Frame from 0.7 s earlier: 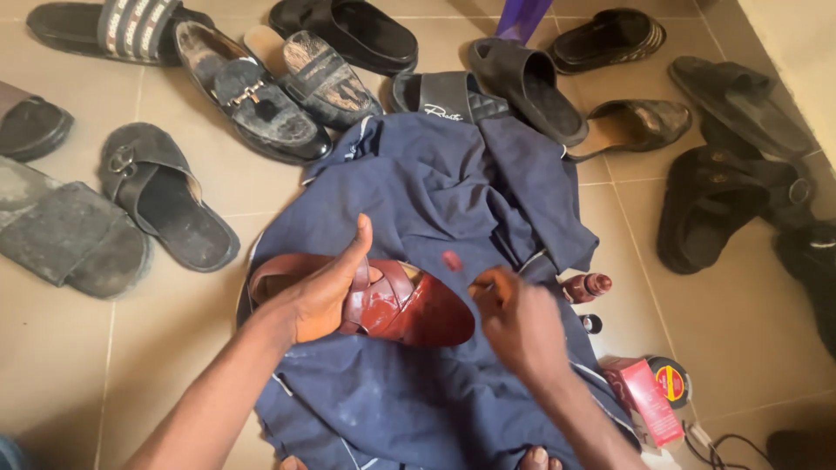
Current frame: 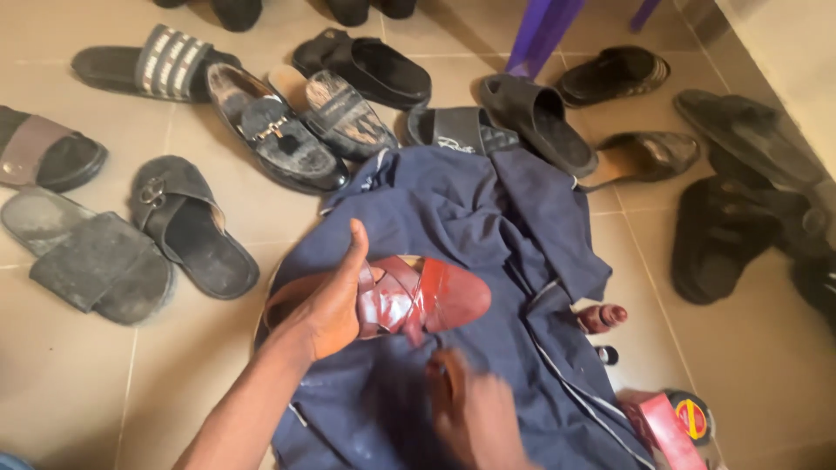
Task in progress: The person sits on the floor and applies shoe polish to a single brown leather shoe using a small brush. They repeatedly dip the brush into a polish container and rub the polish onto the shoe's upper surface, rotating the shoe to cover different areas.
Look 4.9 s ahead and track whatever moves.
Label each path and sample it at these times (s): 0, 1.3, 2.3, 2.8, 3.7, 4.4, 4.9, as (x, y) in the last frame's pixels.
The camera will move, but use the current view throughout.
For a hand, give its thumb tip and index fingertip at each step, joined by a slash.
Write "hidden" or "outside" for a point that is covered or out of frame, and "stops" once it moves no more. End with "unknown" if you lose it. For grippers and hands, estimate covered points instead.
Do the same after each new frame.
reddish-brown leather shoe: (396, 298) (411, 319) (404, 345) (401, 347) (406, 342) stops
small polish applicator brush: (425, 350) (483, 289) (478, 326) (423, 325) (432, 303) (444, 288) (449, 278)
left hand: (351, 218)/(403, 276) (380, 223)/(415, 303) (400, 265)/(397, 307) (383, 259)/(400, 298) (367, 243)/(413, 296) stops
right hand: (439, 357)/(444, 349) (507, 302)/(501, 292) (493, 339)/(495, 336) (447, 342)/(440, 326) (452, 308)/(446, 300) (460, 294)/(457, 286) (462, 293)/(459, 285)

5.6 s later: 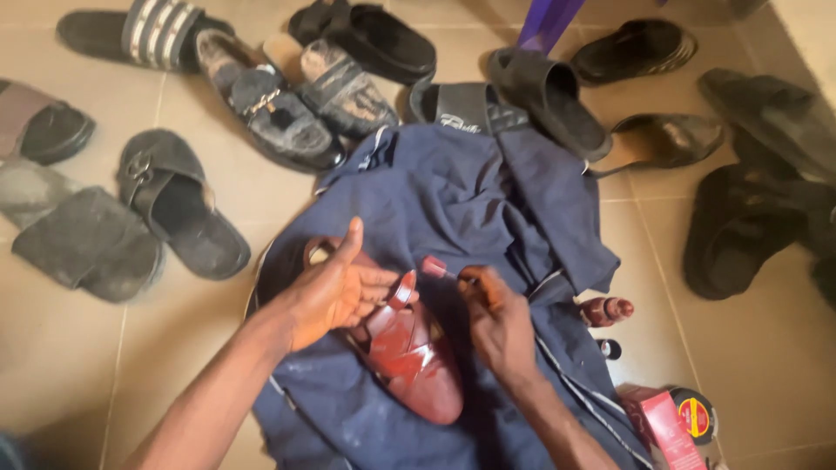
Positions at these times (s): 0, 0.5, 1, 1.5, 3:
small polish applicator brush: (449, 274) (416, 318) (409, 327) (396, 330) (414, 315)
left hand: (354, 223)/(406, 289) (353, 220)/(397, 287) (362, 226)/(387, 289) (371, 230)/(390, 287) (377, 231)/(398, 296)
right hand: (461, 289)/(459, 281) (444, 337)/(432, 320) (436, 348)/(424, 328) (426, 344)/(414, 331) (445, 324)/(430, 309)

